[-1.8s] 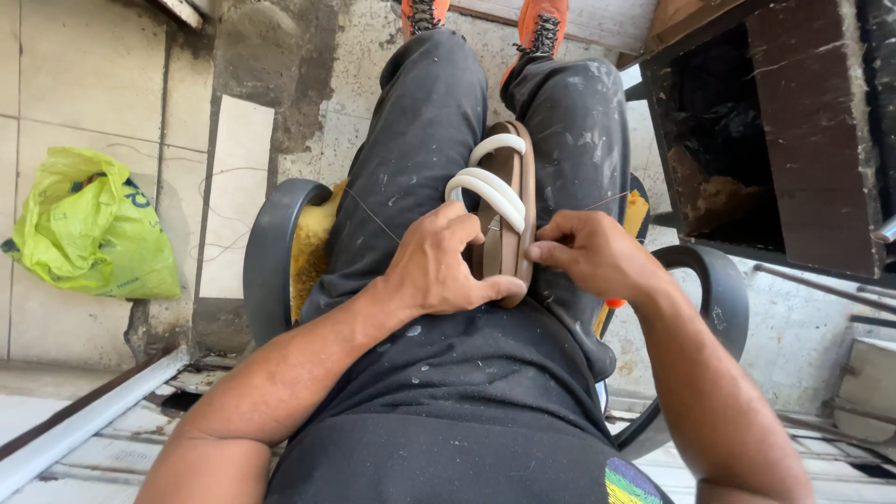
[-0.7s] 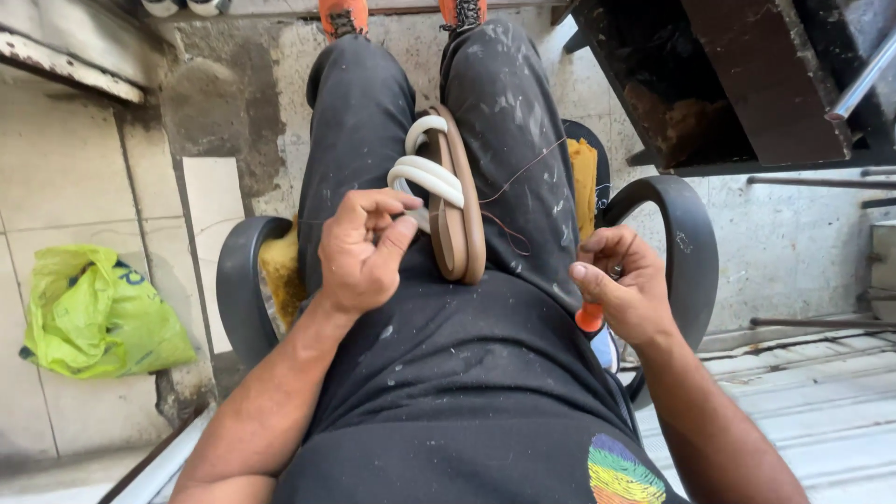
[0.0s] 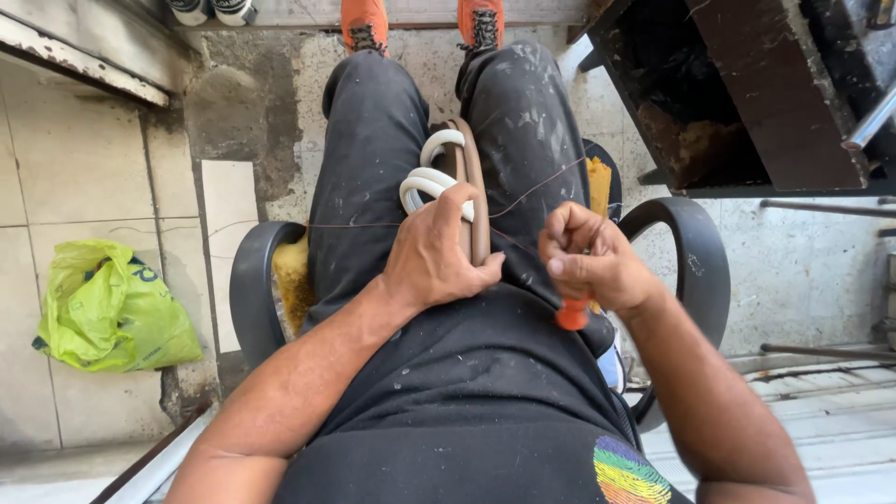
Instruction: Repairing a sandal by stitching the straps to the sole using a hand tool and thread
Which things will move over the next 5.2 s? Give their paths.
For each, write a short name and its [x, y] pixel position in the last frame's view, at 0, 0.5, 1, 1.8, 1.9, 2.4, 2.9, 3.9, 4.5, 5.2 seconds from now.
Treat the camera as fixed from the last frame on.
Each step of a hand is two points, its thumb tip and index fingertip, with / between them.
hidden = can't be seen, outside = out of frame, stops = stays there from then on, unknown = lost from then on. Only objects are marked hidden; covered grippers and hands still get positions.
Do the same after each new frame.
brown sandal with white straps: [459, 193] [451, 191] [450, 196] [455, 201] [453, 214] stops
orange-handled stitching awl: [573, 308] [525, 208] [586, 286] hidden hidden hidden hidden [598, 273] [648, 286] [618, 309]
thin brown thread: [511, 217] [502, 205] [516, 218] [512, 202] [514, 201] [513, 204] [536, 200] [530, 208] [523, 213] [521, 237]
left hand: [500, 252]/[476, 192] [483, 254]/[459, 196] [479, 257]/[450, 201] [461, 242]/[441, 213] [445, 227]/[434, 207] [417, 208]/[408, 185] [516, 204]/[527, 183] [494, 162]/[498, 132] [417, 238]/[410, 262] [195, 259]/[200, 308]
right hand: [547, 275]/[555, 240] [534, 194]/[545, 138] [567, 231]/[567, 196] [581, 188]/[596, 165] [530, 229]/[531, 209] [532, 216]/[537, 208] [561, 203]/[541, 198] [567, 218]/[562, 226] [712, 232]/[700, 252] [630, 257]/[635, 283]

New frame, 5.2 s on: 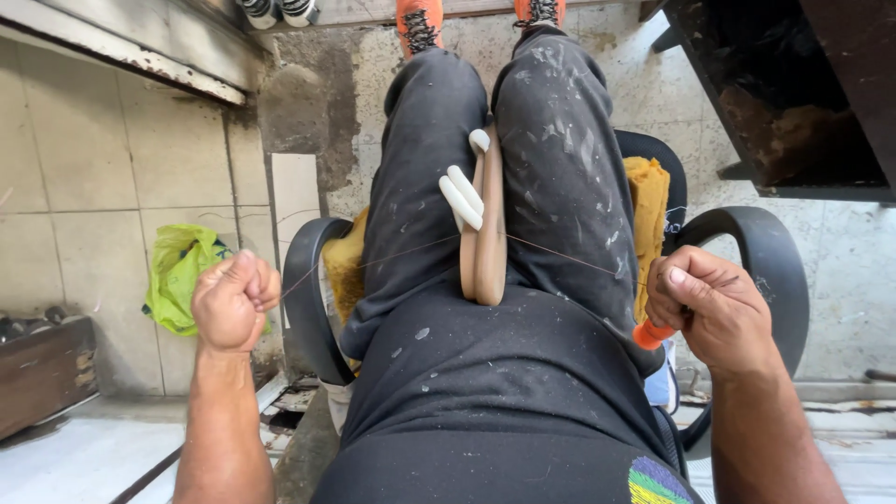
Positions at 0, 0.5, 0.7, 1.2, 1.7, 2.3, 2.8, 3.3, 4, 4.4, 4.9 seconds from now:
brown sandal with white straps: [480, 217] [480, 217] [480, 217] [484, 220] [499, 207] [482, 206] [483, 196] stops
orange-handled stitching awl: [654, 330] [638, 345] [719, 357] [618, 334] [638, 335] [694, 356] [563, 286] [558, 286] [549, 282] [528, 264] [537, 299]
left hand: [244, 255]/[248, 299] [216, 284]/[224, 326] [218, 256]/[212, 276] [528, 312]/[487, 256] [535, 300]/[532, 272] [518, 249]/[500, 211] [470, 258]/[467, 217] [478, 238]/[466, 221] [474, 245]/[469, 222] stops
right hand: [671, 275]/[676, 303] [639, 290]/[640, 314] [740, 301]/[725, 300] [599, 299]/[604, 262] [648, 302]/[646, 264] [673, 347]/[686, 279] [562, 303]/[552, 260] [571, 309]/[552, 267] [567, 305]/[547, 262] [561, 311]/[540, 260] [541, 335]/[524, 284]

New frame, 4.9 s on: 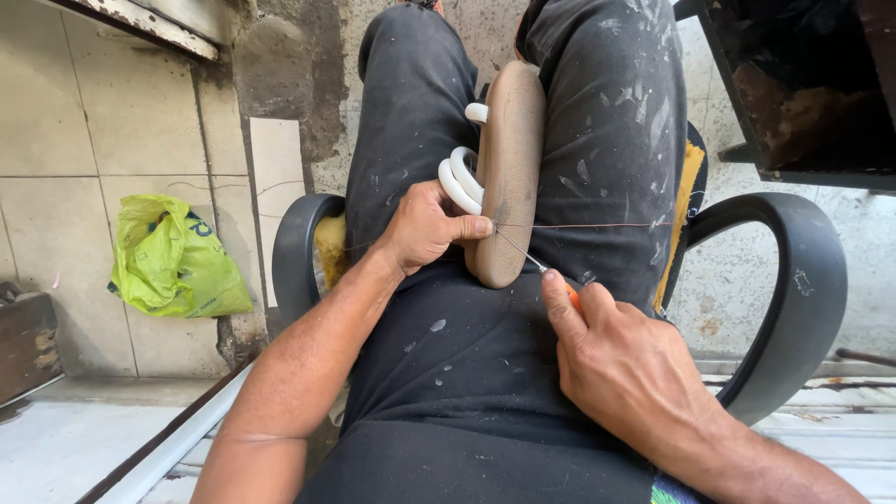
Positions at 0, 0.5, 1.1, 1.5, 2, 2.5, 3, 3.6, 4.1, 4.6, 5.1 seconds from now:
brown sandal with white straps: [504, 175] [503, 174] [506, 173] [511, 166] [507, 166] [507, 167] [508, 167] [507, 166] [508, 164] [510, 193] [538, 186]
orange-handled stitching awl: [567, 291] [556, 299] [586, 261] [630, 274] [609, 264] [578, 250] [581, 260] [566, 254] [561, 250] [612, 285] [605, 279]
thin brown thread: [574, 225] [574, 225] [574, 225] [574, 225] [574, 225] [574, 225] [574, 225] [574, 225] [574, 225] [358, 212] [357, 184]
left hand: [492, 229]/[484, 207] [490, 228]/[482, 208] [481, 245]/[495, 212] [505, 236]/[516, 197] [496, 241]/[511, 207] [492, 245]/[505, 207] [491, 245]/[506, 206] [494, 245]/[508, 204] [505, 238]/[508, 202] [488, 237]/[468, 183] [355, 198]/[356, 178]
right hand: [569, 330]/[553, 275] [558, 338]/[544, 286] [622, 305]/[590, 257] [630, 288]/[609, 249] [610, 274]/[592, 241] [594, 267]/[576, 236] [578, 267]/[563, 234] [567, 265]/[551, 233] [541, 261]/[554, 237] [594, 243]/[590, 241] [589, 239]/[582, 237]

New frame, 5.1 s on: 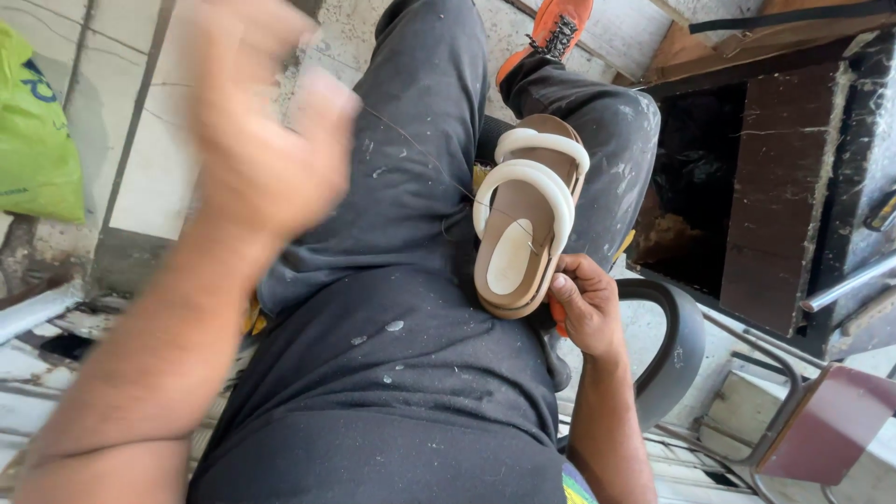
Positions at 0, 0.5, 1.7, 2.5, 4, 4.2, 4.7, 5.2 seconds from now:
brown sandal with white straps: [529, 214] [535, 211] [523, 208] [520, 211] [520, 195] [526, 192] [524, 186] [529, 193]
orange-handled stitching awl: [559, 315] [544, 301] [524, 263] [541, 276] [544, 324] stops
thin brown thread: [413, 144] [464, 197] [406, 158] [402, 158] [534, 261] [549, 283] [583, 278] [565, 259]
left hand: [391, 155]/[407, 136] [416, 173]/[420, 175] [511, 294]/[465, 233] [495, 286]/[472, 242] [485, 257]/[478, 190] [486, 263]/[481, 200] [487, 253]/[472, 206] [493, 246]/[457, 217]
right hand: [558, 277]/[548, 273] [549, 269]/[543, 263] [519, 264]/[523, 259] [540, 289]/[550, 290] [544, 293]/[567, 283] [547, 353]/[562, 337] [607, 318]/[620, 297] [585, 277]/[577, 280]

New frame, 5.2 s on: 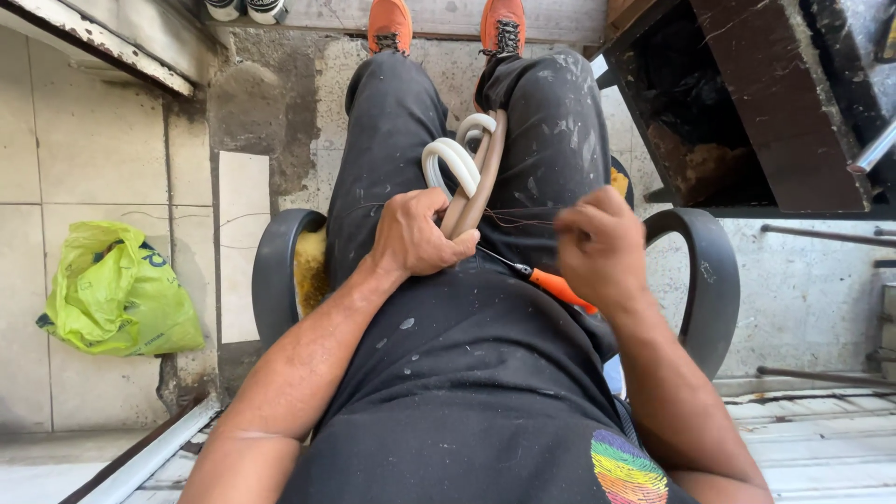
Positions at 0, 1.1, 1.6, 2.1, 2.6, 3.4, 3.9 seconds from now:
brown sandal with white straps: [469, 179] [480, 232] stops
thin brown thread: [521, 218] [516, 185] [551, 199] [543, 213] [518, 193] [523, 222] [497, 232]
left hand: [475, 237]/[437, 226] [570, 73]/[576, 80] [544, 194]/[558, 190] [538, 220]/[550, 214] [570, 117]/[564, 119] [466, 225]/[431, 250] [241, 200]/[226, 209]
right hand: [560, 229]/[554, 234] [548, 214]/[542, 175] [558, 218]/[560, 209] [554, 222]/[555, 216] [561, 201]/[540, 178] [665, 241]/[647, 258] [542, 247]/[559, 240]

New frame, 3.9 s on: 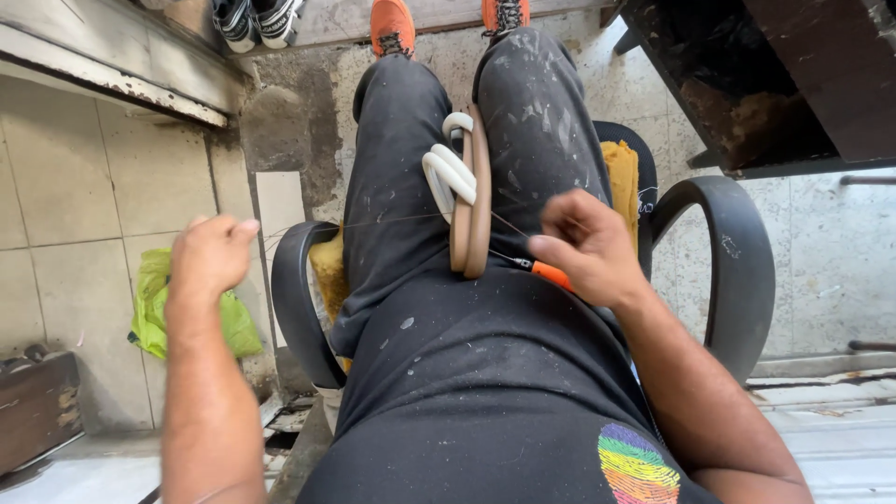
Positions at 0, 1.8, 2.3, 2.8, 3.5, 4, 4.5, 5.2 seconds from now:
brown sandal with white straps: [465, 190] [465, 190] [429, 170] [456, 160] [425, 179] [425, 179] [430, 193] [457, 195]
thin brown thread: [510, 224] [509, 207] [509, 207] [509, 207] [426, 135] [424, 130] [404, 162] [378, 204]
wooden-handled knife: hidden outside outside [878, 107] [439, 137] [418, 140] [561, 114] [689, 237]
left hand: [252, 221]/[243, 230] [442, 269]/[394, 210] [394, 217]/[374, 171] [378, 165]/[375, 127] [358, 119]/[365, 122] [360, 117]/[365, 124] [382, 218]/[342, 182] [444, 239]/[461, 214]
right hand: [534, 240]/[552, 231] outside unknown

